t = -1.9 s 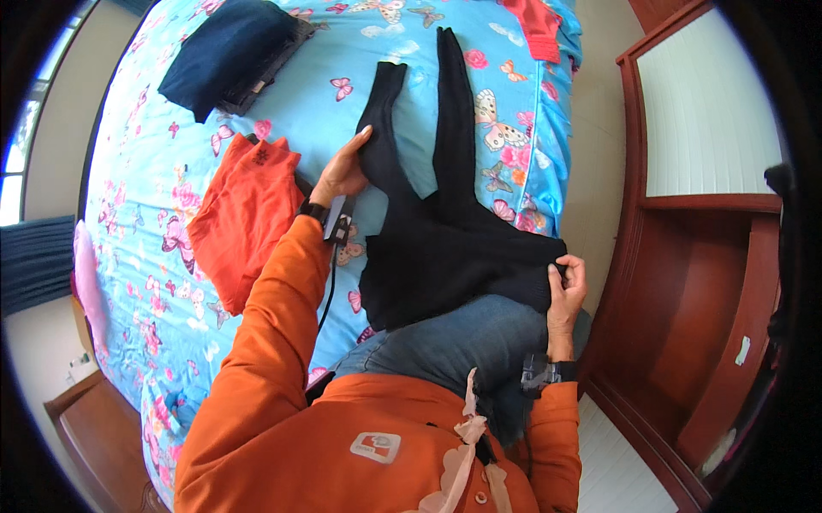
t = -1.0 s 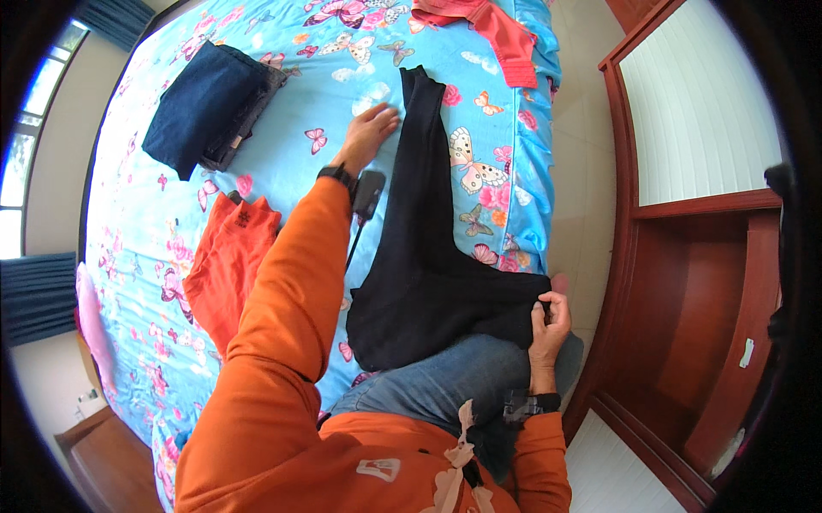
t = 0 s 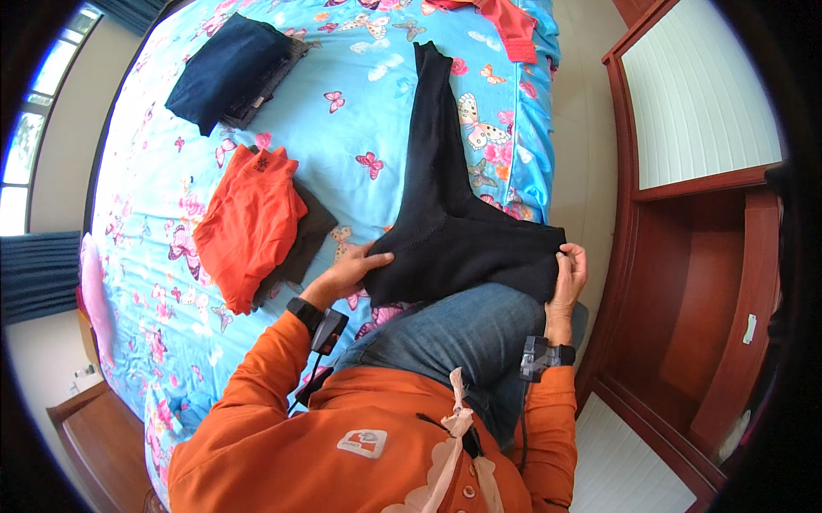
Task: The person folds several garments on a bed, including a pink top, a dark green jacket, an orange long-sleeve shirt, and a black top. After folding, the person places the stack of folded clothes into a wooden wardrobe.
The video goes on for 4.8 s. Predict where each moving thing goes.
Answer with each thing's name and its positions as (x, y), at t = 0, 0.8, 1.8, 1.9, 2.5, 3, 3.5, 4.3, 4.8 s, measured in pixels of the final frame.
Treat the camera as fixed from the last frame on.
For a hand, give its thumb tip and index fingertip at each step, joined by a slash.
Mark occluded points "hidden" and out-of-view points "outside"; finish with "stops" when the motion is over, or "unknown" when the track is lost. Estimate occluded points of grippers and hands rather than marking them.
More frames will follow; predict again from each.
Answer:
black long-sleeve top: (450, 233) (445, 230) (472, 251) (470, 248) (446, 253) (418, 247) (408, 262) (408, 255) (413, 181)
left hand: (393, 256)/(395, 250) (430, 68)/(420, 74) (459, 234)/(455, 225) (445, 234)/(438, 226) (412, 256)/(397, 229) (347, 213)/(395, 227) (369, 274)/(346, 264) (365, 271)/(378, 262) (386, 215)/(393, 214)
right hand: (560, 254)/(562, 248) (550, 252)/(552, 248) (553, 254)/(556, 249) (553, 254)/(554, 250) (501, 256)/(502, 237) (452, 287)/(456, 262) (433, 256)/(465, 232) (468, 256)/(451, 238) (498, 238)/(481, 227)

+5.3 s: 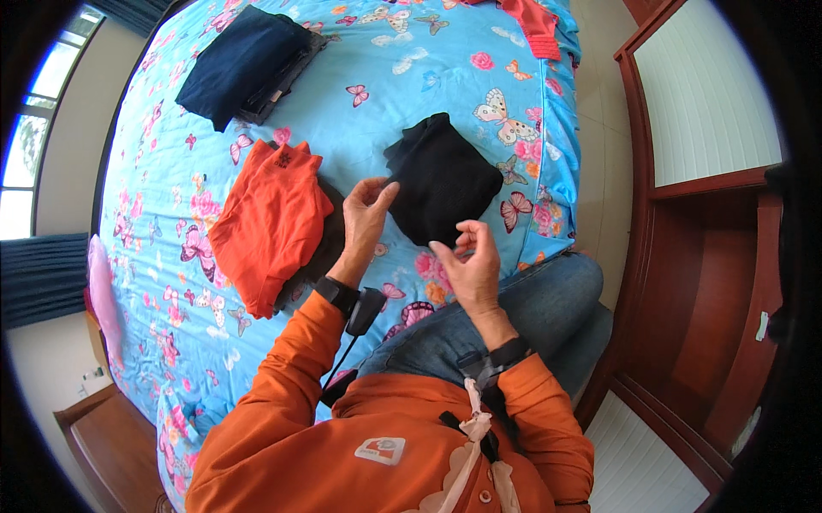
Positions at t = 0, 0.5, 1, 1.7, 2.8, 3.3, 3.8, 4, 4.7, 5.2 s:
black long-sleeve top: (442, 180) (442, 188) (441, 185) (445, 185) (242, 220) (306, 181) (608, 224) (668, 267) hidden hidden
stack of folded orange, green and pink clothes: (272, 224) (272, 224) (272, 224) (272, 224) hidden (268, 231) (578, 182) (659, 219) hidden hidden
left hand: (394, 185)/(383, 178) (375, 183)/(379, 183) (384, 200)/(386, 199) (435, 201)/(435, 188) unknown
right hand: (437, 246)/(459, 227) (488, 226)/(489, 217) (460, 244)/(462, 236) (483, 228)/(485, 217) (284, 256)/(276, 207) (323, 206)/(324, 196) (608, 259)/(630, 234) (658, 296)/(669, 282) unknown

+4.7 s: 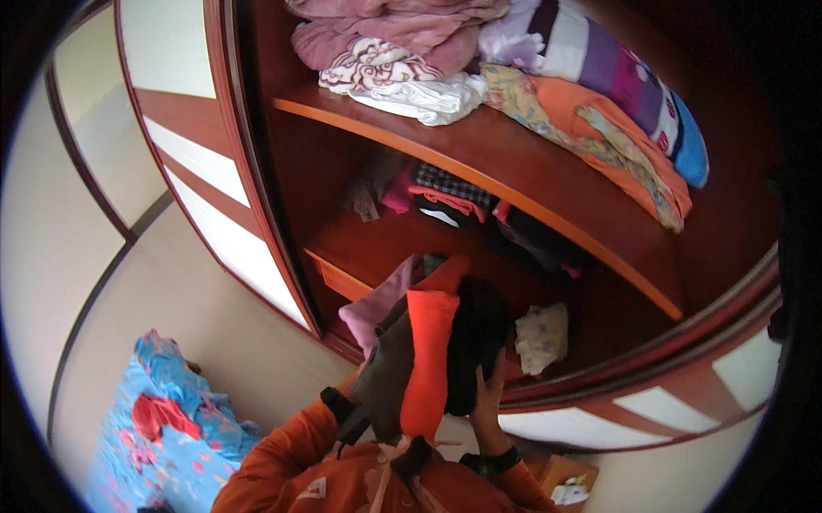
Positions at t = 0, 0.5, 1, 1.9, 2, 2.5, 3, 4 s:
black long-sleeve top: (478, 340) (479, 237) (412, 141) stops
stack of folded orange, green and pink clothes: (414, 353) (431, 252) (403, 163) stops
left hand: (351, 320)/(371, 317) (384, 225)/(403, 226) (387, 184)/(407, 189) (329, 488)/(334, 484) (331, 492)/(337, 489) (215, 437)/(223, 437) (215, 438)/(222, 441) (314, 429)/(321, 410)
right hand: (470, 365)/(498, 340) (449, 300)/(479, 254) (428, 157)/(435, 134) (388, 245)/(384, 233) (390, 277)/(383, 263) (399, 292)/(394, 271) (343, 338)/(338, 328) (157, 411)/(153, 403)

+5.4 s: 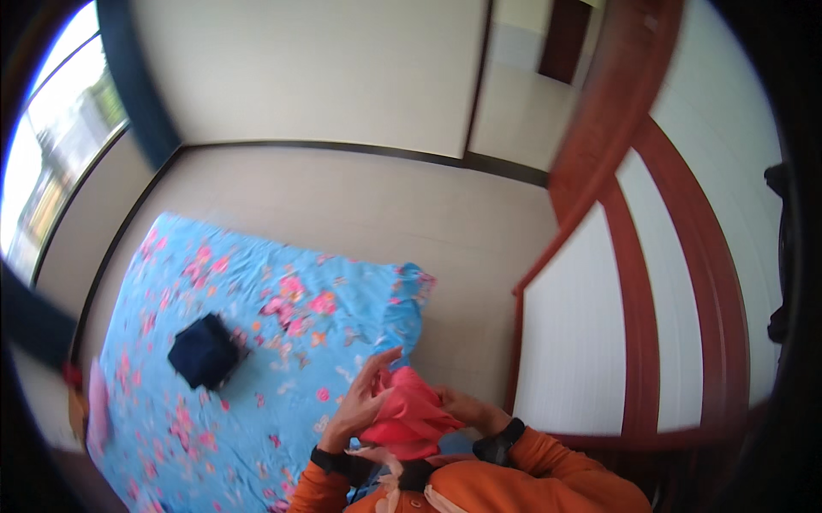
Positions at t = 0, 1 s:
coral-red garment: (408, 413) (583, 493)
left hand: (402, 397)/(396, 359) (577, 463)/(584, 462)
right hand: (423, 418)/(404, 406) (579, 494)/(602, 478)

